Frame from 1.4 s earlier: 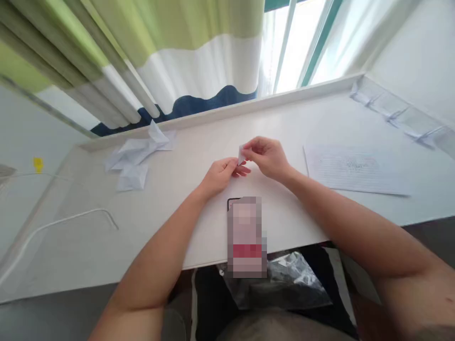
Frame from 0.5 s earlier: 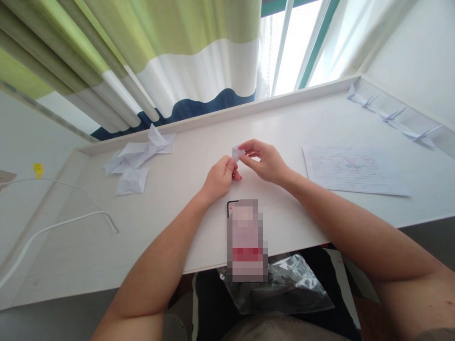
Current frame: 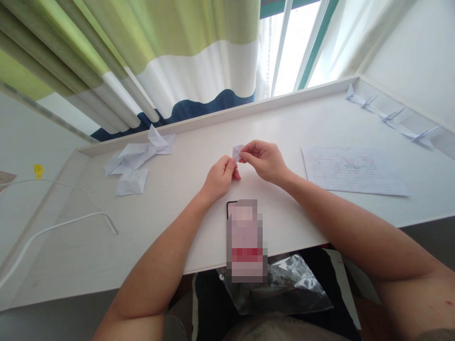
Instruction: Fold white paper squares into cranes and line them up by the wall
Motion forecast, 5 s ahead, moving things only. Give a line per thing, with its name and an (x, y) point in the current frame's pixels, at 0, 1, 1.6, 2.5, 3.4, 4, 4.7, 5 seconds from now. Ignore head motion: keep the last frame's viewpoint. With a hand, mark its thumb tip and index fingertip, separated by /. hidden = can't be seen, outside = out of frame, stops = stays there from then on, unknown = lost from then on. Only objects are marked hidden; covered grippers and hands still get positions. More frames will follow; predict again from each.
small folded white paper: (237, 153) (245, 160) (246, 159) (247, 156) (246, 158) stops
left hand: (235, 158)/(235, 171) (235, 157)/(240, 171) (243, 166)/(241, 167) (240, 168)/(240, 167) (235, 166)/(238, 171) (244, 164)/(243, 178) (241, 162)/(237, 175) (244, 167)/(239, 180)
right hand: (237, 155)/(242, 157) (236, 155)/(239, 159) (235, 158)/(237, 153) (239, 151)/(243, 148) (239, 153)/(243, 148) (236, 160)/(238, 153) (232, 162)/(240, 165) (234, 165)/(241, 167)

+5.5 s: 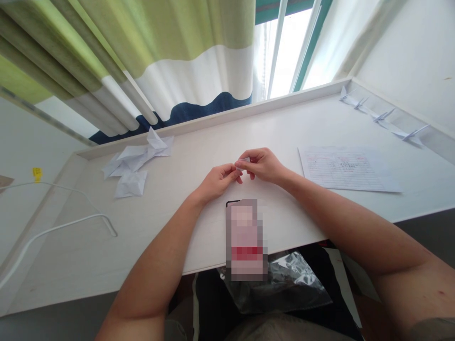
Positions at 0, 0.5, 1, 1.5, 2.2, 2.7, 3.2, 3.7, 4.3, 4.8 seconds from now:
small folded white paper: (243, 164) (240, 164) (241, 161) (237, 157) (235, 158) (232, 157) (236, 158) (239, 160) (240, 159) (239, 163)
right hand: (232, 164)/(239, 169) (236, 161)/(234, 164) (235, 158)/(234, 157) (233, 157)/(240, 165) (233, 156)/(241, 165) (237, 158)/(235, 153) (237, 160)/(241, 161) (234, 161)/(238, 153) (235, 161)/(235, 155) (234, 163)/(235, 162)

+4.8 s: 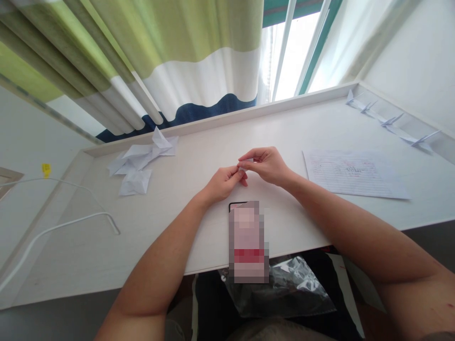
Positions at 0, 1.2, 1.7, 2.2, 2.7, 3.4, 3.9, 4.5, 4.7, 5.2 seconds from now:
small folded white paper: (243, 165) (245, 158) (243, 157) (241, 155) (241, 157) (243, 156) (239, 152) (240, 158) (240, 158) (235, 162)
left hand: (248, 170)/(245, 182) (244, 163)/(249, 174) (246, 166)/(246, 174) (241, 163)/(240, 173) (241, 173)/(244, 176) (243, 165)/(243, 178) (240, 163)/(239, 170) (246, 171)/(244, 180) (246, 170)/(243, 179) (248, 175)/(245, 175)
right hand: (238, 164)/(239, 164) (240, 158)/(246, 165) (240, 156)/(245, 164) (241, 155)/(246, 162) (241, 155)/(243, 160) (245, 148)/(242, 150) (241, 155)/(245, 155) (238, 160)/(248, 160) (239, 163)/(245, 163) (239, 167)/(235, 166)

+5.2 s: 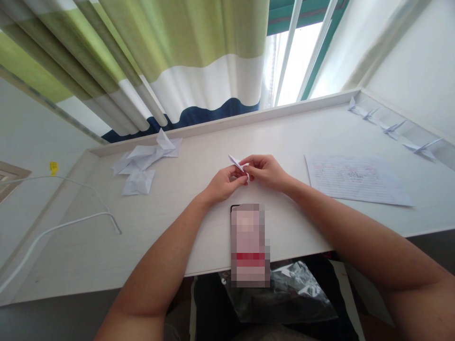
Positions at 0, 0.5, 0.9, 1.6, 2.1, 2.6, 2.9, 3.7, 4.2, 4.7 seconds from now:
left hand: (250, 178)/(248, 178) (235, 157)/(246, 186) (241, 161)/(249, 187) (243, 168)/(246, 176) (242, 163)/(242, 178) (243, 165)/(242, 180) (245, 168)/(243, 179) (248, 172)/(245, 182) stops
right hand: (242, 170)/(237, 169) (241, 172)/(235, 173) (239, 170)/(238, 170) (241, 169)/(241, 170) (244, 162)/(244, 150) (242, 162)/(247, 163) (243, 162)/(249, 158) (240, 167)/(244, 163) (239, 168)/(242, 163) (239, 169)/(244, 171)

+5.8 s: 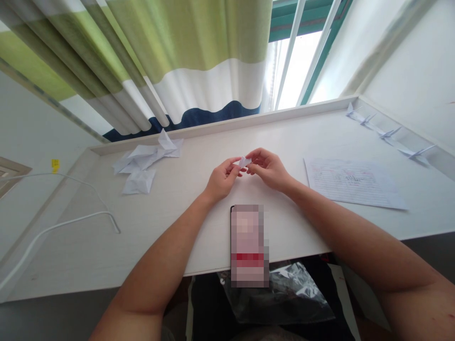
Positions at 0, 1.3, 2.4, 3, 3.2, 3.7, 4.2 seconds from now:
small folded white paper: (244, 163) (243, 166) (241, 172) (244, 180) stops
left hand: (243, 165)/(243, 159) (244, 171)/(243, 161) (243, 173)/(235, 172) (241, 175)/(241, 174) (240, 177)/(242, 178) (240, 182)/(243, 182) (238, 181)/(241, 183)
right hand: (243, 166)/(247, 161) (241, 166)/(245, 164) (239, 173)/(248, 172) (244, 173)/(244, 174) (247, 176)/(244, 178) (250, 178)/(245, 184) (250, 176)/(245, 179)

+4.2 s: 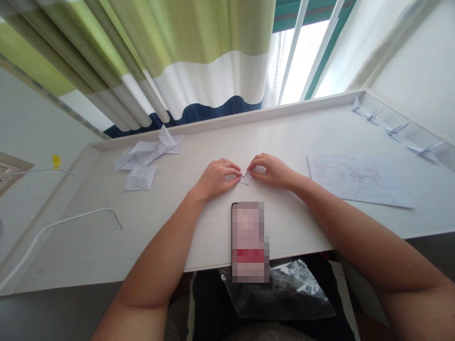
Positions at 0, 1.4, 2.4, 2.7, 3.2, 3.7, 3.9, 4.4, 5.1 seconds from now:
left hand: (240, 178)/(242, 180) (240, 179)/(241, 179) (235, 177)/(237, 172) (235, 177)/(235, 170) (236, 177)/(236, 177) (235, 176)/(236, 179) (235, 176)/(236, 178) (236, 177)/(242, 172) (239, 180)/(241, 174)
right hand: (251, 173)/(247, 176) (252, 171)/(243, 167) (251, 176)/(242, 171) (249, 176)/(245, 176) (248, 176)/(244, 177) (249, 175)/(246, 178) (249, 176)/(245, 177) (249, 176)/(242, 174) (247, 180)/(242, 178)

